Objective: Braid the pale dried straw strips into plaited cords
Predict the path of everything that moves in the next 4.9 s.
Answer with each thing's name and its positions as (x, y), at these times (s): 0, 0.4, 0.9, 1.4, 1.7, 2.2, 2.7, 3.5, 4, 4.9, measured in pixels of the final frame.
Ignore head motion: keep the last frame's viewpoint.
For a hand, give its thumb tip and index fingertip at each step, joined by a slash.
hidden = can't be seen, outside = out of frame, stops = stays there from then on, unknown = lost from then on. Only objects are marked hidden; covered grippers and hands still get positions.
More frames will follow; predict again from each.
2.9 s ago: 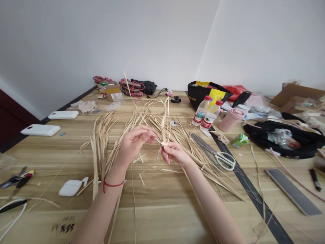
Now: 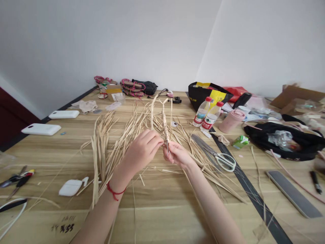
braided straw cord with loose ends: (166, 127) (164, 128) (160, 130) (166, 126) (173, 126) (176, 126) (180, 126) (177, 125) (175, 124) (169, 125)
thin metal wire pin: (168, 146) hidden hidden hidden hidden hidden (157, 138) (156, 136) (156, 136) (165, 141)
left hand: (161, 144)/(163, 145) (161, 141)/(163, 138) (163, 143)/(165, 138) (164, 140)/(166, 138) (164, 140)/(166, 139) (164, 140)/(164, 141) (165, 140)/(165, 139) (162, 138)/(162, 134) (163, 137)/(161, 135) (164, 139)/(163, 137)
right hand: (169, 145)/(164, 150) (170, 140)/(164, 145) (167, 140)/(165, 146) (167, 142)/(163, 148) (166, 143)/(162, 147) (166, 143)/(162, 142) (165, 142)/(162, 139) (164, 148)/(161, 138) (168, 142)/(162, 141) (169, 142)/(162, 144)

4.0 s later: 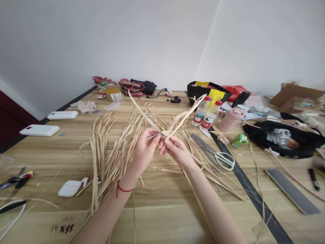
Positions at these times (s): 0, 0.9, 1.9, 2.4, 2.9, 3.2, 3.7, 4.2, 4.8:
braided straw cord with loose ends: (173, 124) (168, 124) (160, 130) (163, 130) (159, 130) (158, 131) (161, 129) (166, 128) (160, 128)
thin metal wire pin: (154, 136) (164, 141) (168, 127) (178, 134) (177, 135) (178, 137) (175, 132) (185, 135) (168, 126)
left hand: (161, 136)/(159, 135) (162, 139)/(162, 136) (149, 144)/(156, 145) (170, 155)/(166, 159) (161, 145)/(164, 141) (160, 145)/(164, 145) (161, 144)/(164, 144) (170, 163)/(176, 161) (159, 141)/(162, 140)
right hand: (167, 142)/(160, 140) (168, 141)/(161, 144) (171, 144)/(164, 145) (178, 143)/(172, 145) (173, 149)/(167, 150) (174, 150)/(165, 151) (167, 144)/(164, 142) (175, 145)/(166, 139) (166, 143)/(161, 139)

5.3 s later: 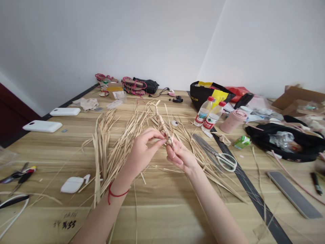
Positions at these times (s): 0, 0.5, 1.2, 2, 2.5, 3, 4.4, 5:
braided straw cord with loose ends: (165, 128) (164, 130) (159, 128) (161, 145) (162, 149) (170, 148) stops
thin metal wire pin: (168, 127) (172, 122) hidden hidden (164, 170) hidden (164, 173) (164, 173)
left hand: (165, 141)/(165, 142) (164, 140)/(165, 139) (160, 142)/(161, 140) (161, 161)/(161, 160) (165, 169)/(164, 168) stops
right hand: (173, 144)/(164, 138) (172, 143)/(170, 141) (164, 142)/(163, 143) (164, 163)/(172, 150) (167, 169)/(165, 169) (166, 171)/(166, 168) (168, 169)/(167, 167) (168, 168)/(166, 163)

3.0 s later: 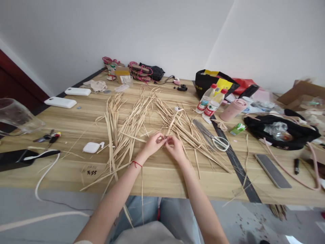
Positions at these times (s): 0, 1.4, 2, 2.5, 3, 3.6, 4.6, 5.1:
left hand: (166, 140)/(165, 141) (164, 142)/(166, 142) (164, 141)/(165, 142) (163, 140)/(164, 141) (165, 141)/(165, 136) (163, 139)/(162, 141) (166, 146)/(165, 147) (160, 144)/(165, 145)

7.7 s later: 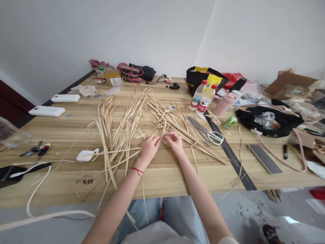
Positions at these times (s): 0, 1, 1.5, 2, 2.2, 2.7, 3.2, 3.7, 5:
thin metal wire pin: (161, 140) (160, 142) (159, 141) (160, 142) (161, 143) (165, 143) (171, 146) (172, 144) (161, 138)
left hand: (160, 141)/(161, 138) (159, 138)/(159, 139) (158, 137)/(158, 139) (159, 142)/(159, 145) (161, 143)/(160, 146) (158, 139)/(161, 136) (167, 148)/(168, 146) (168, 146)/(170, 145) (160, 138)/(159, 138)
right hand: (166, 138)/(168, 136) (162, 141)/(163, 137) (163, 139)/(162, 136) (165, 137)/(166, 136) (166, 136)/(167, 137) (168, 138)/(169, 138) (175, 133)/(175, 134) (175, 133)/(175, 135) (160, 144)/(159, 142)

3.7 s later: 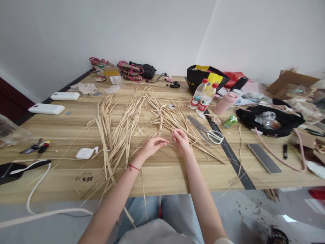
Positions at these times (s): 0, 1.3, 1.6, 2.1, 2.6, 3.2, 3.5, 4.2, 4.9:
thin metal wire pin: (172, 143) (160, 136) (160, 137) (160, 136) (160, 136) stops
left hand: (168, 144)/(170, 143) (159, 136)/(158, 136) (160, 137)/(159, 136) (160, 137)/(159, 137) (159, 136)/(158, 137) (160, 136)/(158, 136) (158, 135)/(156, 134) stops
right hand: (175, 132)/(174, 134) (160, 142)/(158, 140) (160, 142)/(158, 140) (160, 142)/(158, 138) (160, 141)/(157, 140) (160, 141)/(158, 141) (161, 141)/(159, 146) (163, 136)/(160, 146) (161, 138)/(165, 146)

